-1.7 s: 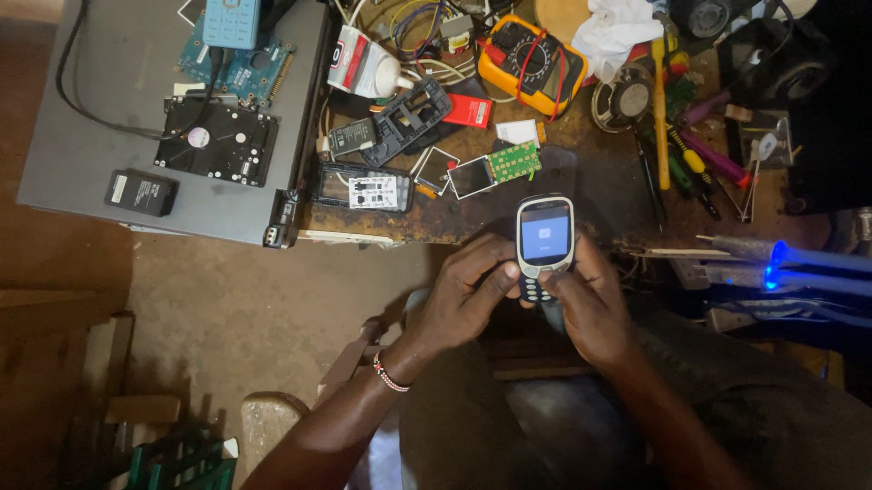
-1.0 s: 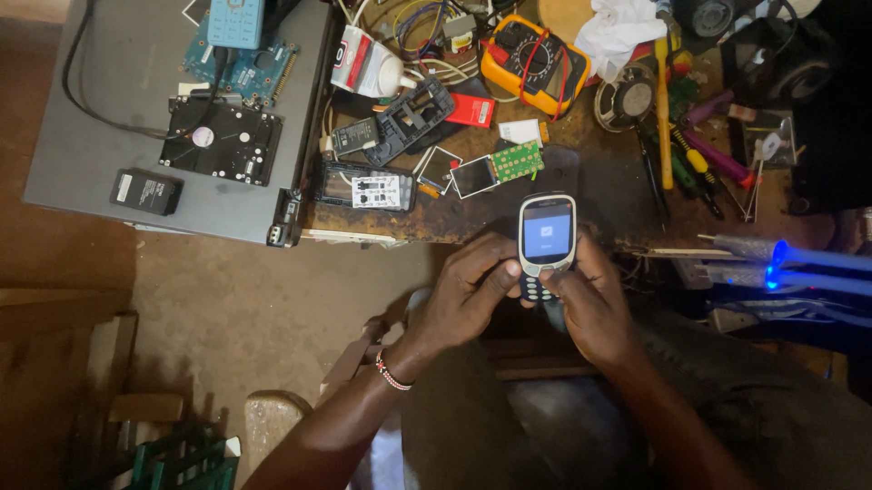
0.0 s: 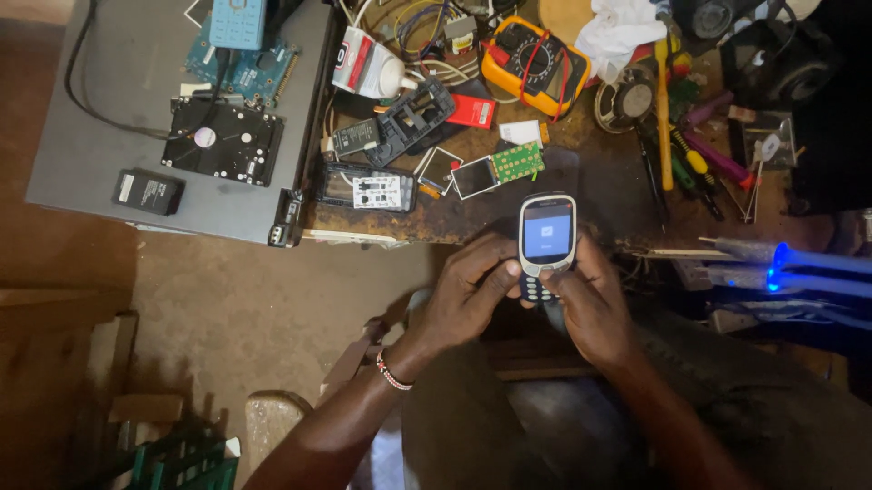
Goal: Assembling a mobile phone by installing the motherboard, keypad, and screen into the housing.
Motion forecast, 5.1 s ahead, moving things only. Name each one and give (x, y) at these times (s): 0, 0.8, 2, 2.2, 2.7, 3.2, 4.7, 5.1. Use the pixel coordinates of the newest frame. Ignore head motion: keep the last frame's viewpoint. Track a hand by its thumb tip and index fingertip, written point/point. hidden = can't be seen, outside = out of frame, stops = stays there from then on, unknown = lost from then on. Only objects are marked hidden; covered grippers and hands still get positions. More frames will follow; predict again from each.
silver and dark blue keypad phone: (546, 248) (547, 246) (545, 246) (546, 246) (544, 246) (544, 247) (568, 324) (588, 344)
left hand: (515, 264)/(536, 258) (516, 262)/(536, 260) (515, 261)/(533, 257) (516, 262)/(533, 256) (514, 261)/(533, 257) (514, 260)/(533, 256) (530, 372)/(540, 338) (561, 399)/(569, 359)
right hand: (544, 271)/(540, 238) (545, 274)/(539, 241) (543, 268)/(537, 240) (542, 268)/(536, 240) (539, 271)/(535, 241) (540, 271)/(536, 244) (575, 362)/(546, 313) (596, 380)/(559, 330)

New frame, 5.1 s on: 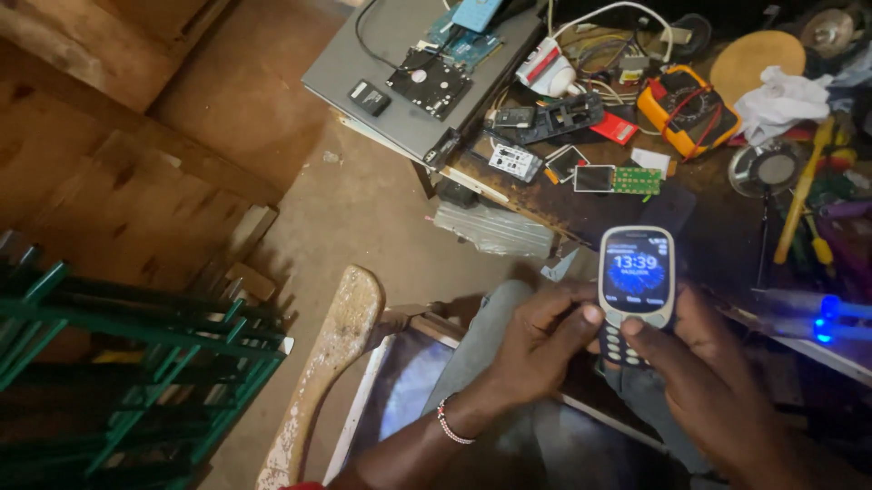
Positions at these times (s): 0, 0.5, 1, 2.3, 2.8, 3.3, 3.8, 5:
silver and dark blue keypad phone: (635, 291) (645, 275) (650, 251) (604, 247) stops
left hand: (594, 311)/(614, 297) (595, 296)/(616, 284) (610, 260)/(625, 257) (578, 244)/(597, 247) (580, 247)/(600, 243) stops
right hand: (629, 323)/(615, 284) (636, 303)/(632, 262) (637, 276)/(642, 242) (590, 274)/(599, 246) (595, 274)/(601, 246) stops

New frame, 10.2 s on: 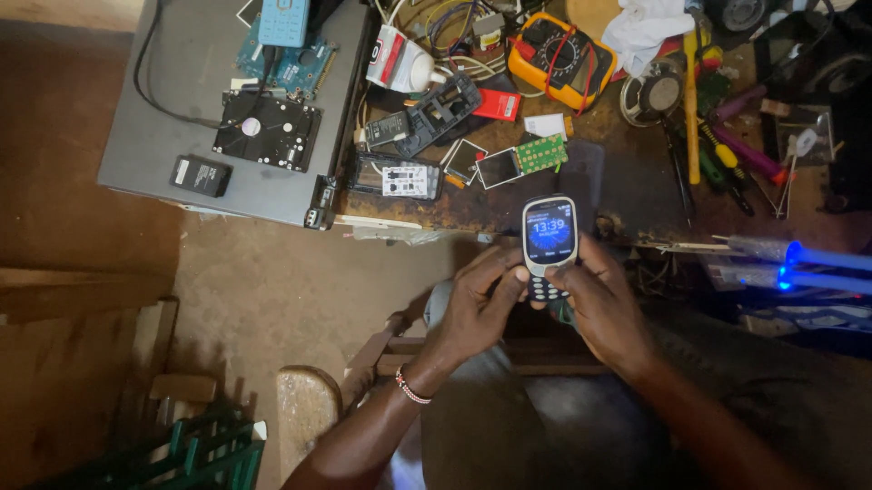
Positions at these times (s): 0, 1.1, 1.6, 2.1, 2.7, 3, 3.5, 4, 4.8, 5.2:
left hand: (529, 268)/(545, 262) (526, 265)/(544, 247) (525, 267)/(543, 246) (522, 268)/(538, 245) (512, 264)/(528, 251) (509, 261)/(526, 251) (510, 262)/(526, 250) (509, 259)/(525, 243) (510, 263)/(521, 251) (509, 266)/(522, 256)

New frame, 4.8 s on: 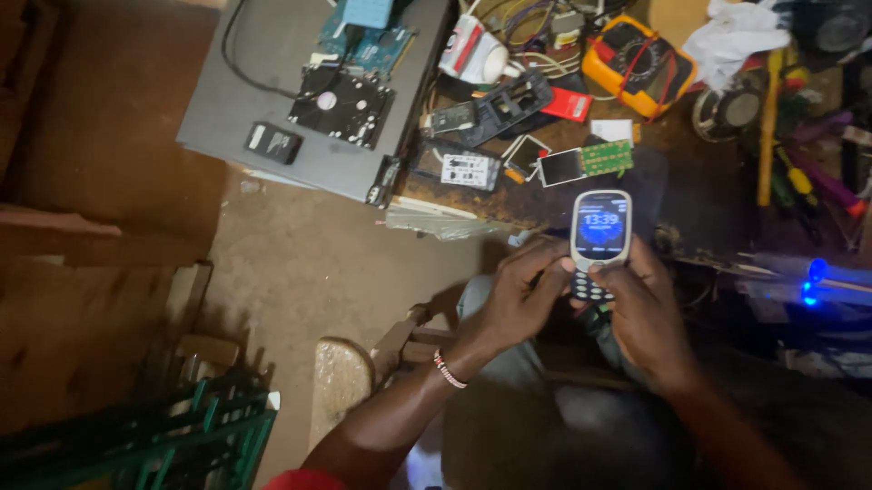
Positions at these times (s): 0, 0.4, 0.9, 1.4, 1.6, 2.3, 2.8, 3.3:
left hand: (570, 259)/(583, 247) (568, 262)/(581, 253) (570, 255)/(579, 265) (575, 256)/(590, 247) (576, 253)/(592, 243) stops

